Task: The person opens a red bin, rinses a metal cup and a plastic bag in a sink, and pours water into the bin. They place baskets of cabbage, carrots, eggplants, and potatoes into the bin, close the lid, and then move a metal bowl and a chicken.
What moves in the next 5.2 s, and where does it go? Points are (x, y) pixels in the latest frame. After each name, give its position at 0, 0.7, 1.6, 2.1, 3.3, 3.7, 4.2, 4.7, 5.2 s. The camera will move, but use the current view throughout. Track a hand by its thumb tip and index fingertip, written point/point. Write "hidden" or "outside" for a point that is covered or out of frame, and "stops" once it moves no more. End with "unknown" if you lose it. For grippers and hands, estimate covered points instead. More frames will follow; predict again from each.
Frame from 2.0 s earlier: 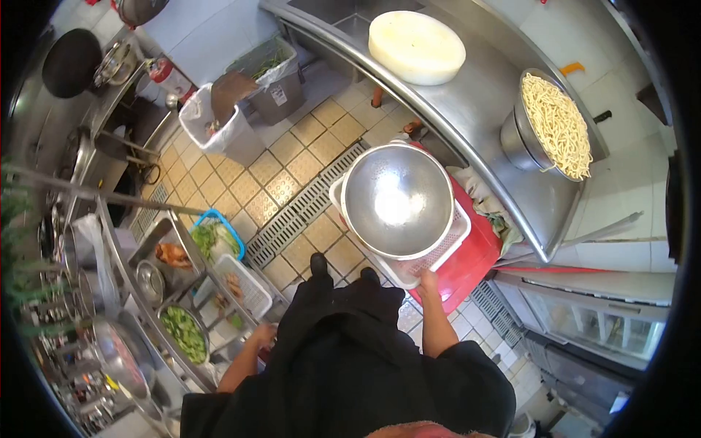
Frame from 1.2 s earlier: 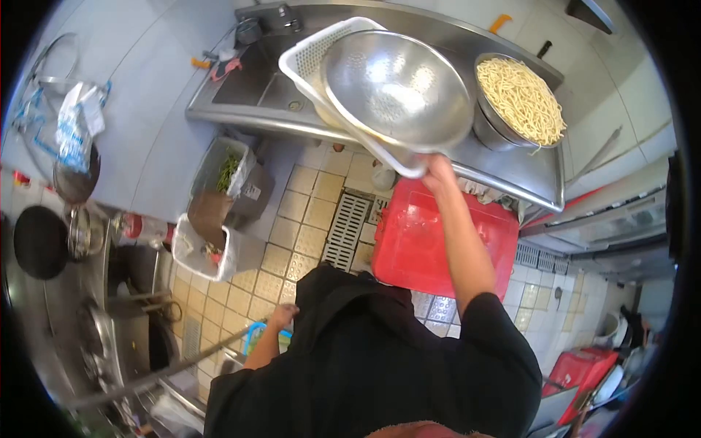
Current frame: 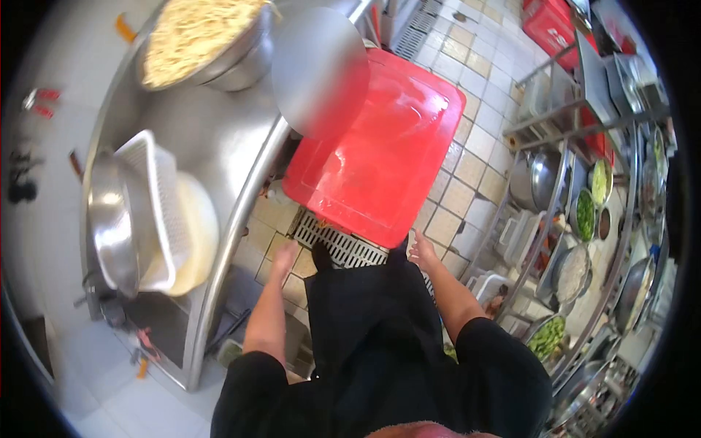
red bin lid: (376, 148) (383, 154) (433, 195) (471, 233) (510, 218) (527, 187) (535, 160) (522, 155) (522, 155)
left hand: (294, 243)/(293, 246) (312, 183)/(305, 187) (380, 210)/(388, 216) (483, 187)/(483, 196) (537, 206)/(531, 204) (551, 188)/(541, 179) (424, 238)/(415, 233) (391, 242)/(379, 234) (363, 256)/(353, 249)
right hand: (418, 230)/(416, 238) (428, 226)/(417, 225) (472, 272)/(460, 271) (476, 296)/(461, 297) (506, 268)/(500, 262) (528, 230)/(521, 222) (548, 200)/(541, 192) (554, 200)/(534, 195) (559, 206)/(541, 211)

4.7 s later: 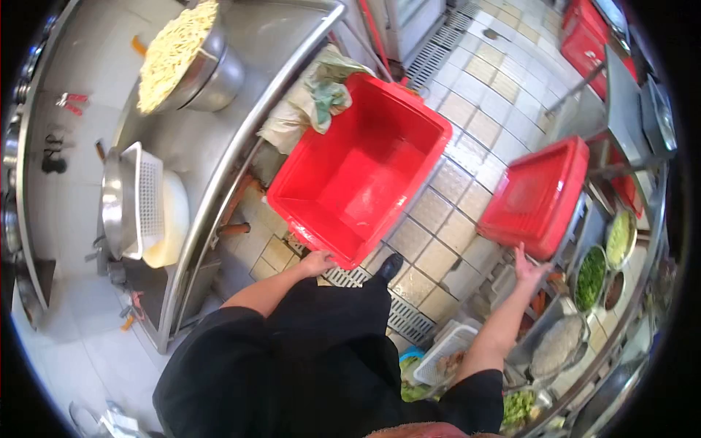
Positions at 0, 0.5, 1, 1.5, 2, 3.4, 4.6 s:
red plastic bin: (359, 170) (341, 179) stops
chrome faucet: hidden hidden (102, 245) (102, 245) (102, 245) (102, 245) (115, 237)
left hand: (336, 266)/(331, 256) (309, 273)/(306, 264) (289, 275)/(287, 268) (97, 288)/(100, 269) (13, 241)/(13, 232) (34, 285)/(22, 282) (121, 229)/(126, 229)
right hand: (551, 255)/(528, 245) (551, 264)/(531, 266) (466, 261)/(461, 265) (312, 231)/(319, 229) (212, 243)/(219, 244) (160, 269)/(168, 261) (139, 284)/(146, 277)

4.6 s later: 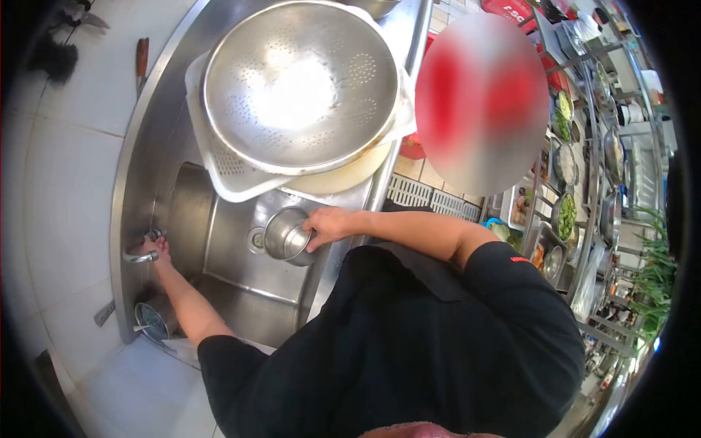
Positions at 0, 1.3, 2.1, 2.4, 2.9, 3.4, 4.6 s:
metal cup: (288, 235) (204, 253) (222, 262) (231, 264) (234, 259) (233, 254) (194, 240)
clear plastic bag of white powder: hidden (184, 348) (208, 296) (228, 286) (252, 287) (250, 281) (187, 334)
left hand: (146, 237)/(151, 236) (194, 346)/(194, 361) (192, 318)/(195, 311) (216, 295)/(221, 289) (240, 290)/(245, 279) (226, 287)/(237, 272) (186, 347)/(179, 342)
right hand: (311, 251)/(313, 234) (219, 262)/(218, 244) (237, 271)/(234, 253) (246, 272)/(242, 256) (252, 267)/(249, 255) (252, 264)/(247, 251) (212, 256)/(212, 240)

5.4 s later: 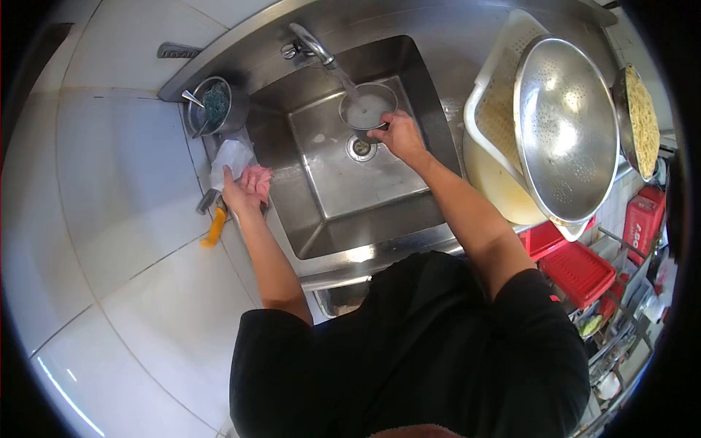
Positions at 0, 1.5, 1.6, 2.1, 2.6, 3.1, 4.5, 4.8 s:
metal cup: (368, 109) (418, 148) (442, 176) (535, 287) (577, 252) (544, 288) (438, 205) (381, 115)
left hand: (229, 168)/(237, 167) (358, 76)/(355, 85) (367, 105)/(364, 111) (412, 202)/(411, 200) (449, 242)/(448, 237) (449, 257)/(449, 253) (370, 147)/(371, 143) (348, 72)/(348, 70)
right hand: (372, 137)/(382, 128) (417, 183)/(425, 172) (439, 213)/(447, 199) (524, 313)/(530, 305) (577, 254)/(572, 261) (541, 294)/(536, 298) (446, 230)/(456, 219) (374, 141)/(387, 133)

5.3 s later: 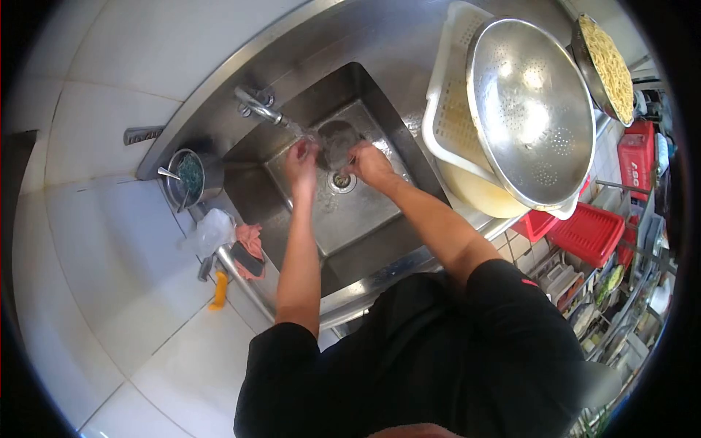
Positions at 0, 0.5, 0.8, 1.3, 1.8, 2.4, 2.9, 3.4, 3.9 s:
metal cup: (337, 146) (345, 149) (347, 144) (345, 150) (339, 168) (483, 266) (573, 228) (562, 255) (574, 241)
left hand: (311, 147)/(304, 143) (329, 144)/(322, 147) (342, 135)/(328, 124) (322, 131)/(321, 131) (319, 127)/(321, 123) (355, 216)/(356, 221) (427, 261)/(424, 262) (445, 278)/(442, 277) (450, 276)/(447, 275)
right hand: (349, 171)/(352, 160) (356, 176)/(361, 165) (351, 174)/(355, 161) (352, 184)/(358, 171) (349, 193)/(355, 178) (481, 293)/(490, 279) (583, 229)/(572, 231) (556, 263)/(554, 269) (579, 242)/(572, 247)

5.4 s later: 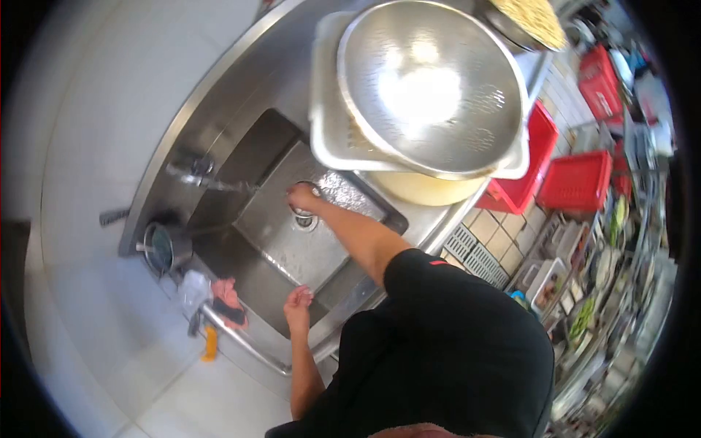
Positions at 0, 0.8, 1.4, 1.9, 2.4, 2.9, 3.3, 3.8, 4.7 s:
red plastic bin: (526, 170) (526, 170) (526, 170) (523, 150) (539, 168) (522, 200) (529, 183) (544, 173) (534, 176)
metal cup: (305, 200) (382, 208) hidden hidden hidden hidden hidden hidden hidden
left hand: (306, 291)/(306, 287) (404, 250)/(403, 246) (507, 176)/(517, 150) (500, 167)/(510, 143) (500, 168)/(511, 144) (516, 136)/(518, 122) stops
right hand: (282, 202)/(284, 194) (474, 220)/(465, 223) (516, 222)/(509, 224) (495, 190)/(490, 187) (519, 220)/(518, 225) (517, 269)/(514, 272) (519, 245)/(519, 245) (534, 232)/(534, 238) (525, 237)/(525, 238)

